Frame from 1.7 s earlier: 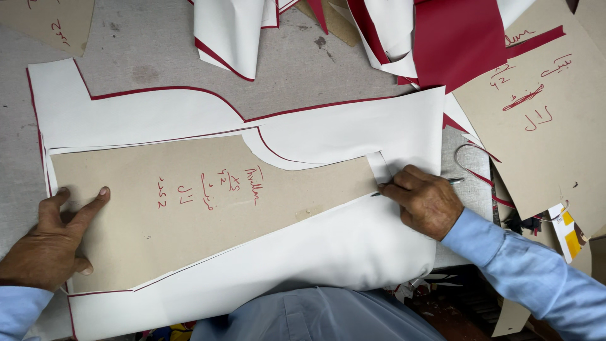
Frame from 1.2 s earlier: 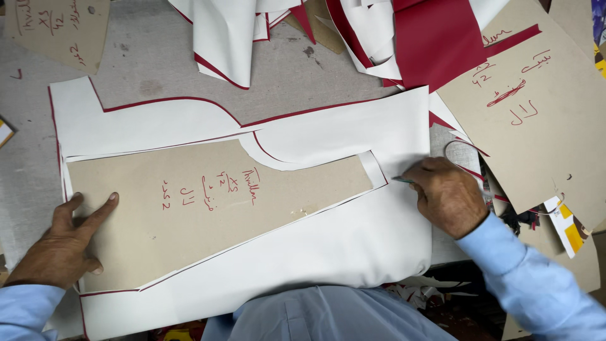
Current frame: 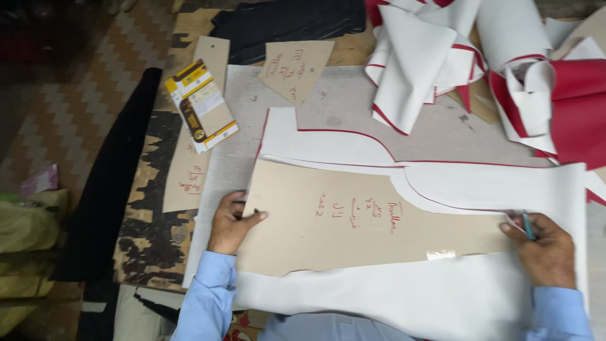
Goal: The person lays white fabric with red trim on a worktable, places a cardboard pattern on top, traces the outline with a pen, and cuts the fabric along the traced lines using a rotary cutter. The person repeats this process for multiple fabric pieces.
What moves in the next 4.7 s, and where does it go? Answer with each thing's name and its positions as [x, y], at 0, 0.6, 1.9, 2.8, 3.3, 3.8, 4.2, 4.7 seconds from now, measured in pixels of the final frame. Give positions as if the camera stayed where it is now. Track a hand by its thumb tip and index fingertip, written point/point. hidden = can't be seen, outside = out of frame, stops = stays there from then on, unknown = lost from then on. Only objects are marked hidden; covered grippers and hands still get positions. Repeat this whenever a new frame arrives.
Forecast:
teal cutting knife: [527, 225] [548, 234] [544, 226] [377, 206] [415, 211] [433, 258] [429, 277] [411, 233]
large cardboard bodice pattern: [350, 216] [322, 144] [538, 150] stops
white and red bodice fabric panel: [407, 189] [407, 189] [349, 208] [313, 203] [354, 205] [368, 222] [368, 237] [359, 238]
L-shaped white and red fabric offcut: [322, 145] [322, 145] [322, 145] [322, 145] [329, 129] [340, 130] [330, 129] [330, 129]
left hand: [268, 219]/[248, 197] [284, 217]/[285, 198] [497, 248]/[508, 237] [254, 245]/[237, 219] [318, 167]/[323, 145] [338, 146]/[339, 127] [343, 185]/[324, 169] [332, 200]/[330, 183]
right hand: [505, 230]/[513, 228] [518, 229]/[541, 236] [537, 222]/[555, 215] [359, 205]/[369, 196] [394, 213]/[401, 209] [407, 258]/[405, 255] [403, 271]/[399, 276] [390, 197]/[380, 181]

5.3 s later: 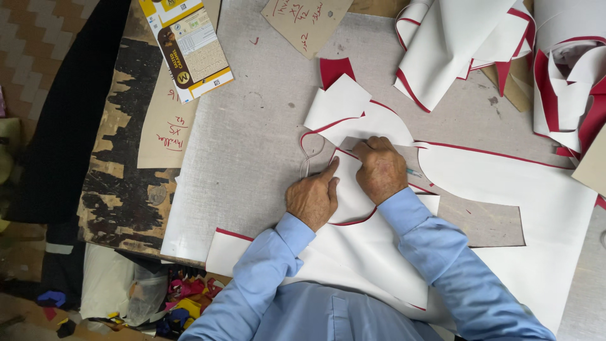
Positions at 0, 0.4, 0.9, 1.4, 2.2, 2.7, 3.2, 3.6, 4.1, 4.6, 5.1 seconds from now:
teal cutting knife: [409, 170] [413, 186] [481, 186] [434, 228] [480, 268] [579, 74] [512, 38] [462, 197] [437, 139] [430, 133] [424, 128]
white and red bodice fabric panel: [355, 232] [377, 221] [427, 214] [433, 208] [444, 208] [560, 13] outside outside stops
L-shaped white and red fabric offcut: [350, 112] [350, 112] [350, 112] [350, 112] [350, 112] [350, 112] [350, 112] [335, 91] [342, 98] [342, 97] [345, 107]
left hand: [338, 182]/[337, 161] [363, 191]/[354, 145] [343, 186]/[337, 188] [331, 171]/[326, 175] [365, 194]/[358, 167] [366, 194]/[356, 163] [360, 187]/[353, 159] [318, 102]/[291, 79] [409, 134]/[402, 122] [412, 120]/[398, 114] [292, 95]/[269, 79]
right hand: [367, 161]/[356, 148] [395, 200]/[410, 186] [460, 181]/[490, 183] [365, 221]/[372, 196] [464, 256]/[476, 262] outside [499, 9]/[508, 3] [455, 179]/[442, 167] [435, 144]/[443, 126] [418, 165]/[421, 152] [401, 138]/[422, 131]

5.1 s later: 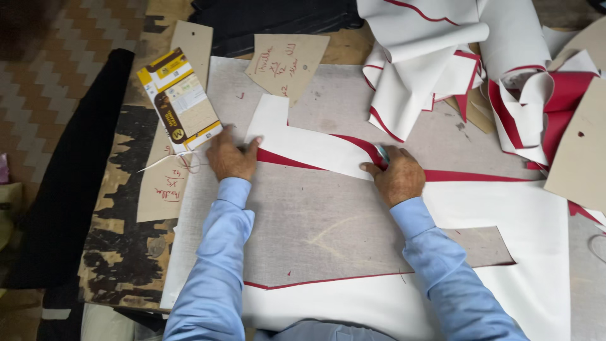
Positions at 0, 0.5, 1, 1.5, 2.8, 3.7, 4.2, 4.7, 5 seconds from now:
teal cutting knife: [383, 153] [359, 141] [367, 137] [371, 134] outside outside outside outside outside
large cardboard bodice pattern: [581, 147] [581, 147] [581, 147] [581, 147] [581, 147] [581, 147] outside outside outside
L-shaped white and red fabric offcut: [303, 145] [281, 141] [287, 143] [298, 147] [312, 209] [308, 216] [311, 215] [314, 217] [304, 219]
left hand: [260, 138]/[236, 126] [242, 129]/[228, 123] [244, 151]/[235, 140] [253, 145]/[239, 134] [262, 214]/[261, 191] [271, 197]/[268, 174] [270, 195]/[268, 173] [268, 199]/[266, 176] [271, 203]/[268, 180]
right hand: [364, 165]/[382, 156] [345, 156]/[361, 140] [355, 146]/[367, 138] [355, 150]/[373, 130] outside outside outside outside outside

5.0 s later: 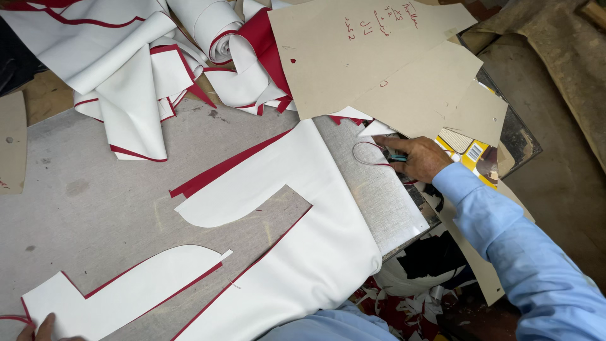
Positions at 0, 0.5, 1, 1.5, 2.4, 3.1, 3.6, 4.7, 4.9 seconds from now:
teal cutting knife: [398, 157] [394, 160] [389, 152] [420, 180] [379, 197] [161, 298] [180, 303] [92, 296] [76, 303]
L-shaped white and red fabric offcut: [118, 298] [118, 293] [120, 293] [119, 303] [130, 301] [166, 276] [152, 278] stops
small brown rectangular template: hidden hidden hidden [404, 174] [340, 191] [120, 328] [121, 316] stops
left hand: [68, 309]/[52, 287] [59, 323]/[43, 299] [57, 323]/[43, 301] [57, 319]/[41, 302] outside outside outside outside/[134, 325] outside/[136, 324]
right hand: [385, 169]/[376, 140] [394, 178]/[377, 142] [391, 179]/[368, 141] [412, 198]/[414, 173] [356, 201]/[353, 192] [150, 308]/[145, 284] [172, 305]/[166, 290] [111, 305]/[84, 314] [98, 324]/outside

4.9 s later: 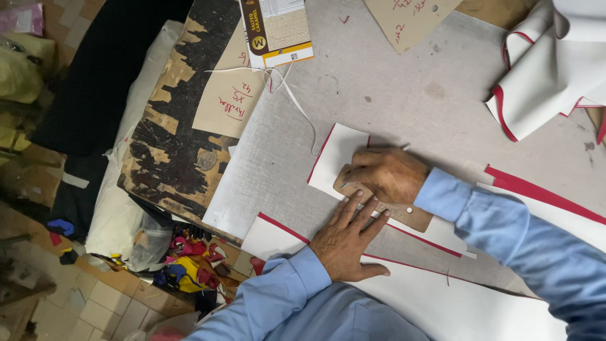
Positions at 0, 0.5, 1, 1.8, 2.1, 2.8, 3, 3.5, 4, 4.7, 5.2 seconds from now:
teal cutting knife: [379, 161] [350, 158] [357, 164] [449, 226] [441, 251] [419, 200] [394, 146] [348, 126] hidden hidden [409, 188]
small rectangular white and red fabric piece: hidden hidden hidden hidden hidden [402, 228] [402, 228] [402, 228] [381, 219] [423, 215] [377, 214]
small curved white and red fabric scrap: hidden hidden hidden hidden [464, 233] [408, 203] [380, 157] [344, 135] [381, 94] stops
left hand: [387, 275]/[385, 214] [387, 272]/[383, 210] [390, 275]/[385, 215] [409, 221]/[425, 207] [405, 218]/[429, 211] [391, 227]/[396, 213] [389, 228]/[395, 214] [384, 221]/[391, 212] [380, 232]/[378, 200] [363, 225]/[352, 196] [329, 207]/[336, 166]
right hand: [371, 188]/[347, 181] [360, 180]/[346, 176] [368, 174]/[365, 166] [442, 232]/[457, 220] [438, 248]/[446, 232] [413, 204]/[418, 183] [379, 160]/[378, 147] [356, 119]/[342, 111] [387, 175]/[374, 157] [359, 182]/[357, 168] [415, 196]/[409, 186]

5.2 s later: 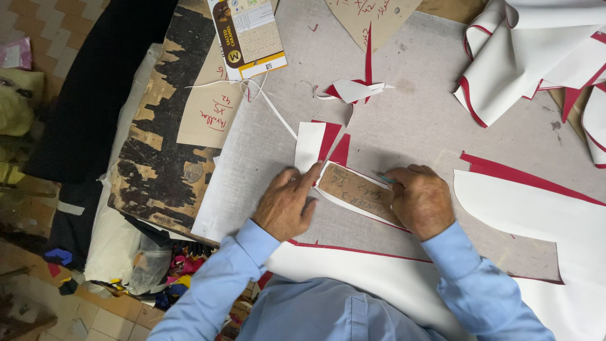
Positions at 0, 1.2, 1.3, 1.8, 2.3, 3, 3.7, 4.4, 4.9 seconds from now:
teal cutting knife: [386, 178] [366, 180] [362, 178] [389, 204] [409, 194] [341, 175] [401, 191] [584, 252] outside
large white and red fabric sheet: [554, 313] [554, 313] [554, 313] [554, 313] [554, 313] [554, 313] [554, 313] [554, 313] [552, 329]
L-shaped white and red fabric offcut: [315, 144] [315, 137] [315, 135] [310, 131] [307, 134] [310, 132] [313, 122] [270, 128] [270, 128]
small brown rectangular template: [362, 194] [348, 192] [346, 192] [382, 215] [394, 206] [401, 194] [385, 193] [395, 47] [395, 47]
small rectangular white and red fabric piece: [360, 207] [344, 206] [341, 204] [374, 218] [386, 210] [401, 194] [374, 198] [395, 46] [395, 46]
small curved white and red fabric scrap: [355, 90] [355, 90] [355, 90] [355, 90] [355, 90] [355, 90] [341, 88] [329, 70] [329, 70]
left hand: [313, 203]/[316, 162] [318, 173]/[338, 162] [320, 170]/[342, 163] [332, 178]/[337, 160] [332, 179]/[333, 163] [329, 171]/[326, 166] [350, 139]/[338, 110] [316, 222]/[306, 192] [313, 233]/[298, 235]
right hand: [392, 186]/[386, 176] [355, 203]/[368, 173] [354, 204]/[364, 172] [373, 217]/[376, 196] [385, 203]/[386, 188] [340, 193]/[339, 178] [385, 206]/[390, 186] [565, 242]/[594, 241] outside

